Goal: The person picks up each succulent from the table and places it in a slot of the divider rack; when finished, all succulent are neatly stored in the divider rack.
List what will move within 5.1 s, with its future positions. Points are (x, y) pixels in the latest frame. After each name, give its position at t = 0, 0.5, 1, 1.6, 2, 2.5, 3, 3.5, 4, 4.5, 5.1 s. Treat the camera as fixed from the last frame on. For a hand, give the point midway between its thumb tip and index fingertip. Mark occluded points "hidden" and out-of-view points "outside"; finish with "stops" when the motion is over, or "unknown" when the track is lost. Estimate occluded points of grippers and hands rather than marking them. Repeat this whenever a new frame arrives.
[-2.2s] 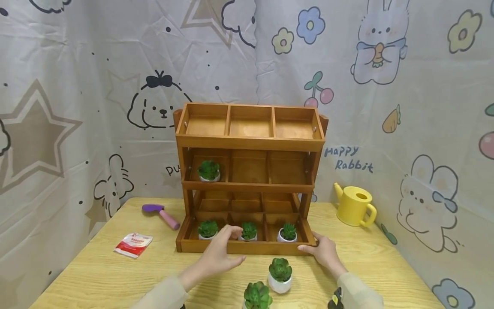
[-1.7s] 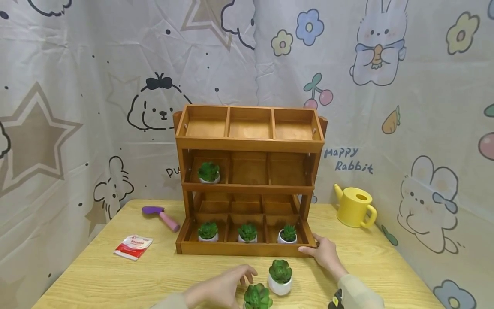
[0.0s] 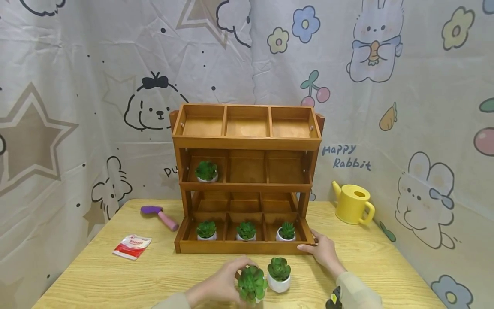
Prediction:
green succulent in white pot: (252, 285) (247, 247) (245, 214) (247, 194) (247, 183) (247, 175) (249, 173) stops
left hand: (257, 282) (252, 243) (249, 210) (248, 190) (248, 179) (248, 172) stops

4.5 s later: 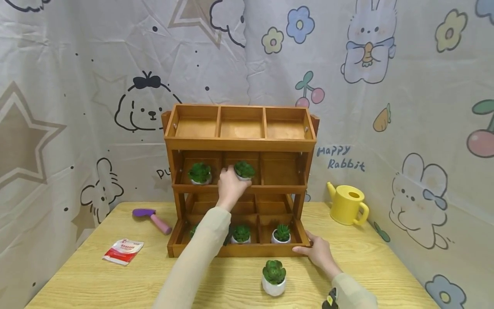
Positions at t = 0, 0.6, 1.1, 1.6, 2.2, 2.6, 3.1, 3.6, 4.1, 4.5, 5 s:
left hand: (243, 174) (243, 176) (242, 175) (242, 175) (238, 175) (258, 207) (275, 266) (273, 273) (273, 275) (274, 275) (277, 269)

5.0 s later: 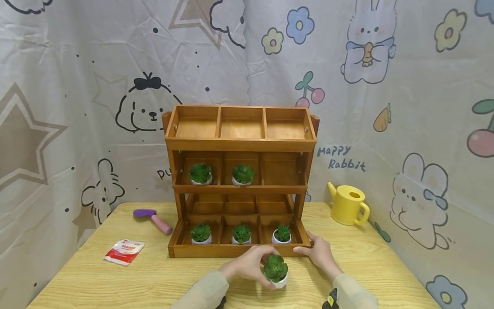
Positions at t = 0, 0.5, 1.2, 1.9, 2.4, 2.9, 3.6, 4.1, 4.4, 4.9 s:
green succulent in white pot: (276, 270) (279, 248) (284, 217) (284, 184) (282, 176) stops
left hand: (277, 269) (281, 246) (284, 214) (285, 183) (283, 174) stops

